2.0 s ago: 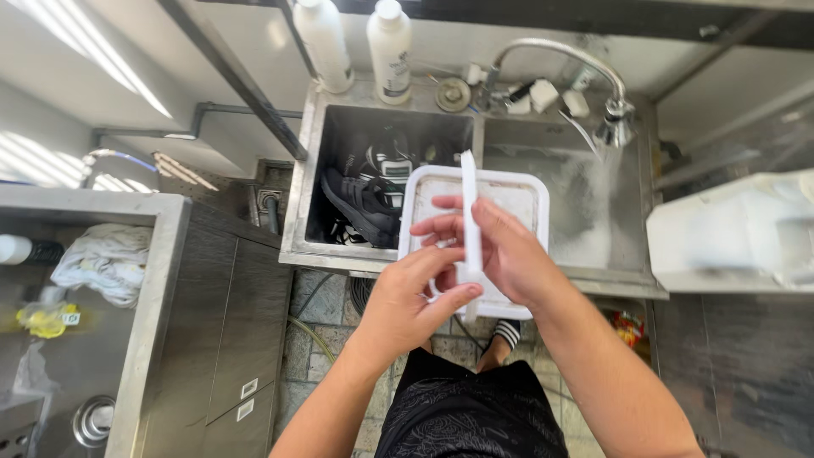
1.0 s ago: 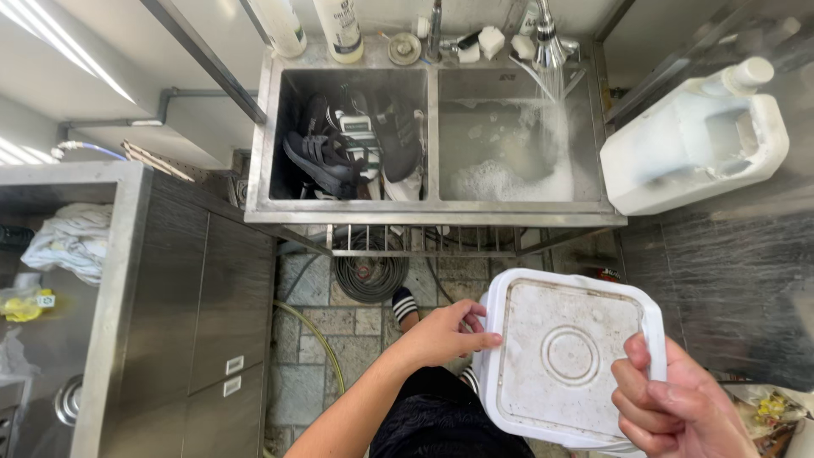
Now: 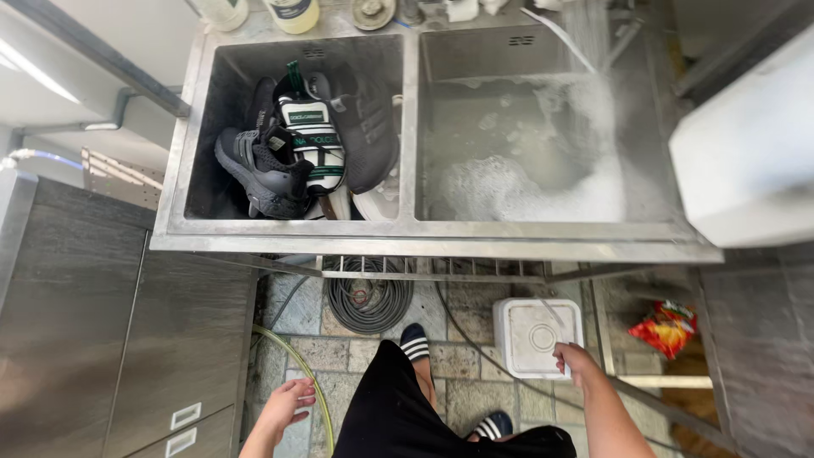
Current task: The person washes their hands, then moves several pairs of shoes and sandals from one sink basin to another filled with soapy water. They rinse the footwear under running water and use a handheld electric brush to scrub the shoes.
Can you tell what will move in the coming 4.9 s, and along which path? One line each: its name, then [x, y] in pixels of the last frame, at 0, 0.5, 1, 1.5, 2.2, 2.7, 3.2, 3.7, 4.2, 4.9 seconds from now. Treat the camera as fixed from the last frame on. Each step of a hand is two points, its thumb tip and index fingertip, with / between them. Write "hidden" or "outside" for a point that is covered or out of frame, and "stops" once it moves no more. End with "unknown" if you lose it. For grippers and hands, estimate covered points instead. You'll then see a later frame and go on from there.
white square lidded bucket: [541, 337] [543, 311] stops
left hand: [313, 372]/[321, 371] [323, 342]/[329, 337] [212, 280]/[211, 264] [235, 157]/[208, 109] [265, 129]/[240, 91] [358, 156]/[344, 152] [363, 162]/[351, 161] [360, 165]/[349, 166] [362, 167]/[350, 168] [366, 170]/[352, 172]
right hand: [541, 342]/[547, 340] [523, 317]/[525, 307] [488, 350]/[487, 338] [419, 267]/[422, 254] [492, 133]/[515, 112] [505, 105]/[528, 98] [495, 123]/[496, 122] [436, 138]/[438, 137] [520, 127]/[528, 135] [492, 170]/[497, 174]

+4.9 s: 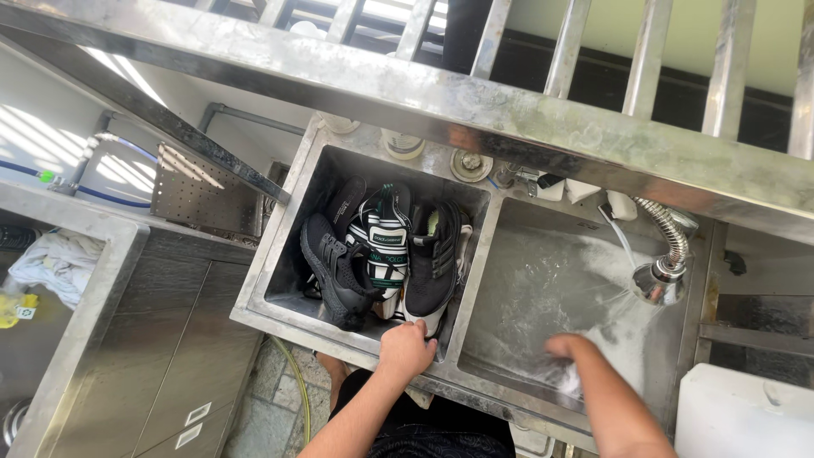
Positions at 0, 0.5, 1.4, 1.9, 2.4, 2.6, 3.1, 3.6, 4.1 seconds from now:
left hand: [434, 342]/[421, 333] [442, 336]/[433, 332] outside/[561, 425] [459, 299]/[448, 300] [419, 327]/[413, 325] [424, 334]/[417, 328] [411, 332]/[408, 327] [362, 317]/[358, 293] [326, 340]/[328, 308]
right hand: [528, 345]/[530, 341] [478, 284]/[484, 268] [500, 295]/[516, 281] [553, 312]/[566, 315] [475, 306]/[479, 299] [499, 337]/[501, 331] [524, 282]/[532, 276] [505, 322]/[507, 316] [485, 356]/[486, 340]

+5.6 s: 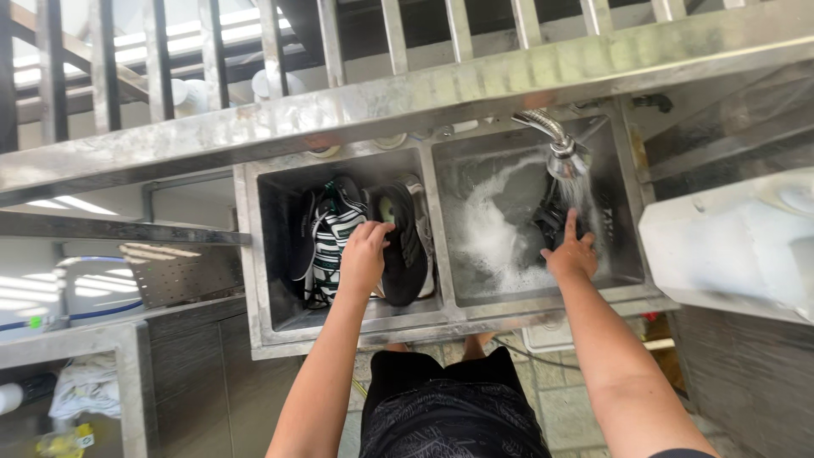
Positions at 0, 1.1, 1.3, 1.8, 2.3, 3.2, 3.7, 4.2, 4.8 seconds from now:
black sneaker with dotted sole: [560, 214] [525, 201] [525, 201] [525, 201] [525, 201] [525, 201] [525, 201] [525, 201] [541, 193]
black sneaker with dotted sole: [401, 244] [467, 254] [490, 255] [501, 219] [474, 221] [474, 208] [471, 199] [461, 207] [471, 211]
left hand: [385, 243]/[391, 226] [443, 257]/[443, 238] [465, 249]/[462, 229] [405, 276]/[404, 263] [374, 289]/[373, 279] [368, 300]/[368, 290] [368, 302]/[367, 292] [370, 302]/[368, 292] [388, 297]/[386, 287]
right hand: [542, 252]/[576, 207] [508, 245]/[500, 239] [518, 269]/[499, 261] [506, 235]/[522, 204] [467, 225]/[484, 198] [473, 221]/[493, 201] [484, 230]/[485, 204] [449, 227]/[457, 191] [534, 229]/[553, 191]

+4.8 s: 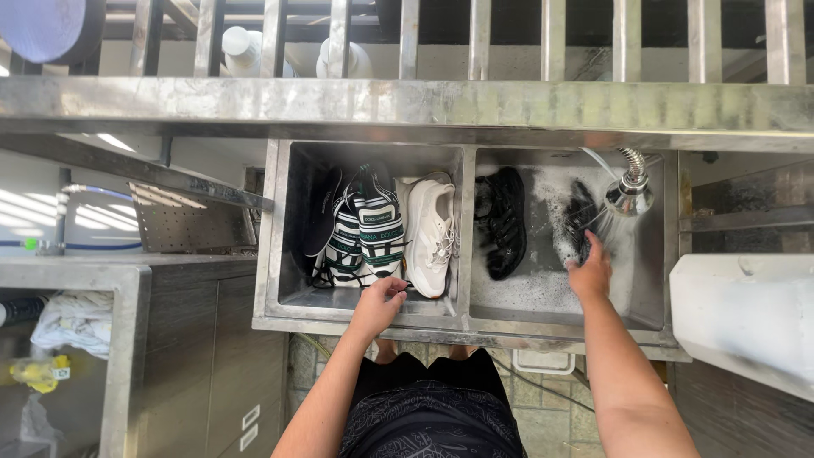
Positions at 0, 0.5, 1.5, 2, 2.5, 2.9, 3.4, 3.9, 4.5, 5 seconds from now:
black sneaker with dotted sole: [581, 224] [581, 234] [562, 222] stops
white sneaker with brown sole: [431, 237] [431, 237] [425, 234] [427, 244] [580, 291] [621, 299] [567, 284] [550, 289] [562, 287] [561, 281]
left hand: [403, 295]/[403, 285] [412, 301]/[409, 290] [441, 264]/[401, 269] [406, 285]/[405, 263] [500, 303]/[506, 264] [542, 321]/[549, 300] [480, 302]/[485, 285] [543, 313]/[531, 288] [535, 302]/[539, 276] [535, 295]/[531, 277]
right hand: [561, 257]/[588, 222] [561, 254]/[610, 227] [524, 281]/[537, 263] [524, 274]/[519, 256] [629, 305]/[669, 273] [612, 315]/[684, 286] [584, 281]/[606, 270] [574, 259]/[585, 267] [578, 267]/[596, 279] [585, 272]/[591, 278]

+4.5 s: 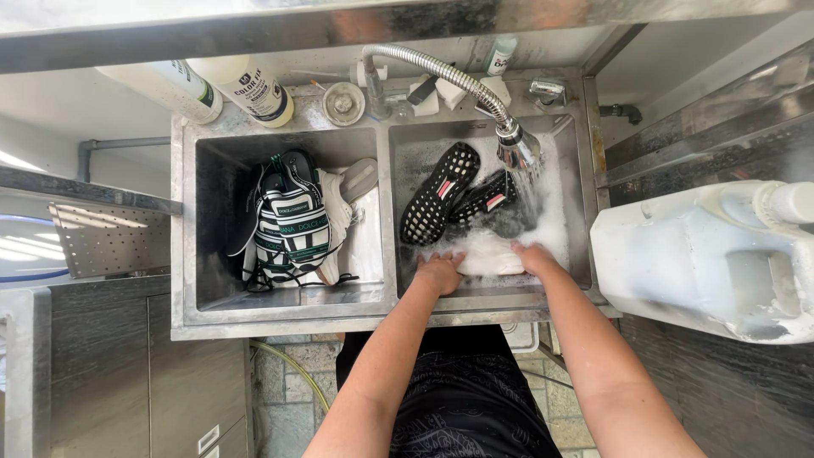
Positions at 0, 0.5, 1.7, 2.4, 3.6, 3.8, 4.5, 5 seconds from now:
white sneaker with brown sole: [490, 257] [488, 251] [492, 245] [460, 232] [440, 264] [440, 264] [440, 264] [495, 266]
white sneaker with brown sole: [334, 219] [334, 219] [334, 219] [329, 220] [325, 215] [329, 234] [513, 252] [580, 250]
left hand: [463, 276]/[467, 249] [463, 268]/[460, 252] [456, 280]/[469, 257] [316, 258]/[284, 260] [298, 244]/[278, 230] [272, 260]/[286, 244] [401, 269]/[411, 246] [460, 282]/[477, 245]
right hand: [503, 235]/[524, 245] [511, 239]/[520, 246] [519, 247]/[524, 229] [475, 233]/[486, 218] [451, 277]/[452, 263] [432, 266]/[433, 250] [550, 262]/[606, 242] [584, 263]/[669, 233]

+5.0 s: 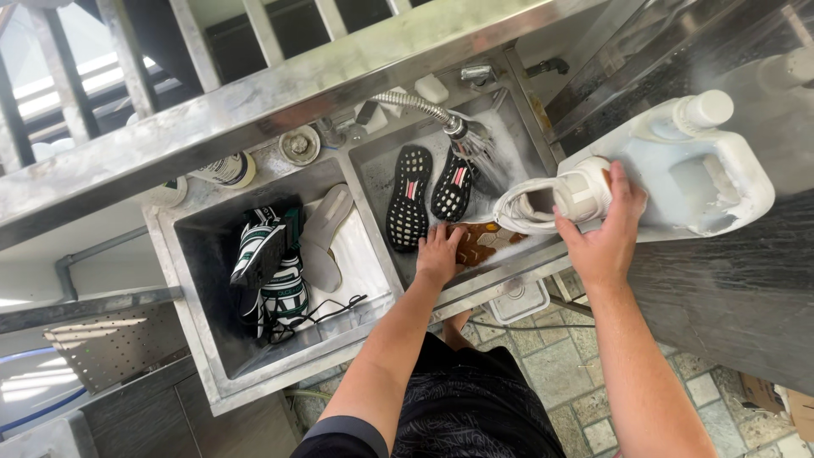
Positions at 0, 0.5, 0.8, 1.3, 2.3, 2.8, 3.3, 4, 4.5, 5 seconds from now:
white sneaker with brown sole: [486, 240] [488, 205] [486, 197] [483, 190] stops
white sneaker with brown sole: [553, 201] [528, 214] [502, 217] [478, 240] [463, 235] [466, 240] [465, 236] [470, 235] [464, 241] [457, 233]
left hand: [460, 265]/[464, 227] [449, 229]/[457, 200] [456, 231]/[458, 209] [441, 244]/[429, 247] [457, 254]/[430, 231] [447, 232]/[424, 241] [453, 263]/[427, 252] [447, 249]/[432, 245] [443, 252]/[437, 256] [409, 254]/[403, 263]
right hand: [559, 211]/[618, 164] [529, 228]/[556, 173] [503, 243]/[500, 194] [447, 272]/[439, 246] [487, 252]/[465, 228] [465, 228]/[472, 210] [490, 237]/[493, 199] [500, 218]/[499, 193] [478, 241]/[482, 216] [466, 242]/[478, 229]

